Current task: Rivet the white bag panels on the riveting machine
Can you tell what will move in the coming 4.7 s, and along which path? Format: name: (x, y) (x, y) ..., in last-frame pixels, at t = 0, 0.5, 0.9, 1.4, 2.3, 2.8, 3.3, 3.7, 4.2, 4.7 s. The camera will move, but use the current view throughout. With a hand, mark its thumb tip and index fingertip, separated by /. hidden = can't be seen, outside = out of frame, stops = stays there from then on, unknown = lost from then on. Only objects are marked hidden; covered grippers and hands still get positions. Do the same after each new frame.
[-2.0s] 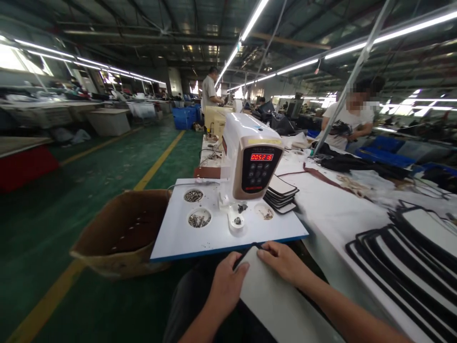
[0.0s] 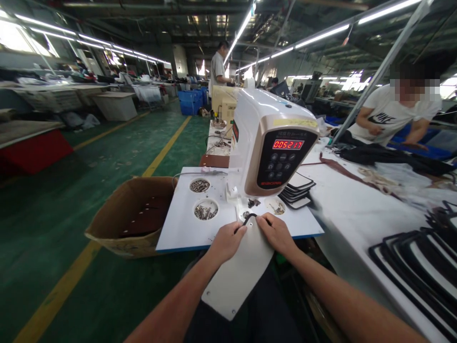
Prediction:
white bag panel with black trim: (239, 269) (238, 261) (236, 264) (236, 265) (261, 268) (270, 252) (269, 240) (265, 254) (240, 281) (242, 269)
left hand: (246, 226)/(242, 238) (241, 213)/(235, 224) (240, 215)/(232, 226) (240, 215)/(232, 227) (254, 252)/(251, 252) (245, 221)/(242, 231) (243, 207)/(238, 220) (238, 218)/(235, 227) (250, 233)/(247, 242) (246, 223)/(245, 235)
right hand: (259, 217)/(260, 226) (254, 206)/(259, 216) (254, 207)/(259, 217) (255, 207)/(258, 218) (261, 248)/(259, 247) (259, 222)/(262, 230) (253, 209)/(263, 220) (258, 212)/(265, 228) (258, 234)/(256, 233) (258, 214)/(261, 225)

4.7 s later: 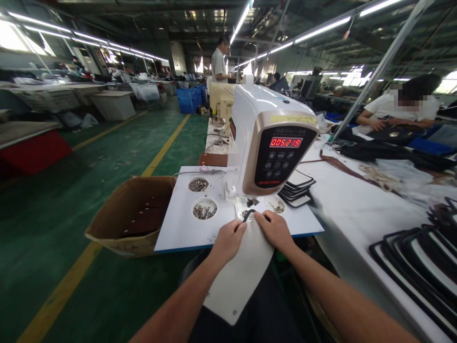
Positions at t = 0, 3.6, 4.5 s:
white bag panel with black trim: (241, 268) (300, 180) (300, 180)
white bag panel with black trim: hidden (278, 298) (268, 240)
left hand: (245, 222)/(244, 234) (268, 273)/(266, 273) (241, 208)/(236, 220)
right hand: (257, 213)/(260, 224) (272, 272)/(267, 251) (254, 208)/(258, 216)

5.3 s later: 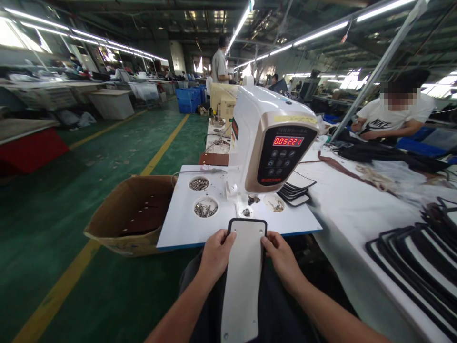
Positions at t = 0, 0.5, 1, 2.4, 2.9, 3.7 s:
white bag panel with black trim: (243, 281) (236, 259) (235, 266) (266, 238) (266, 240) (236, 267)
left hand: (235, 233)/(234, 244) (244, 213)/(242, 223) (242, 207)/(240, 219) (242, 205)/(237, 217) (243, 206)/(234, 217) (244, 216)/(241, 227)
right hand: (266, 234)/(263, 235) (256, 209)/(257, 217) (253, 205)/(259, 217) (254, 206)/(257, 213) (254, 206)/(258, 215) (257, 213)/(258, 221)

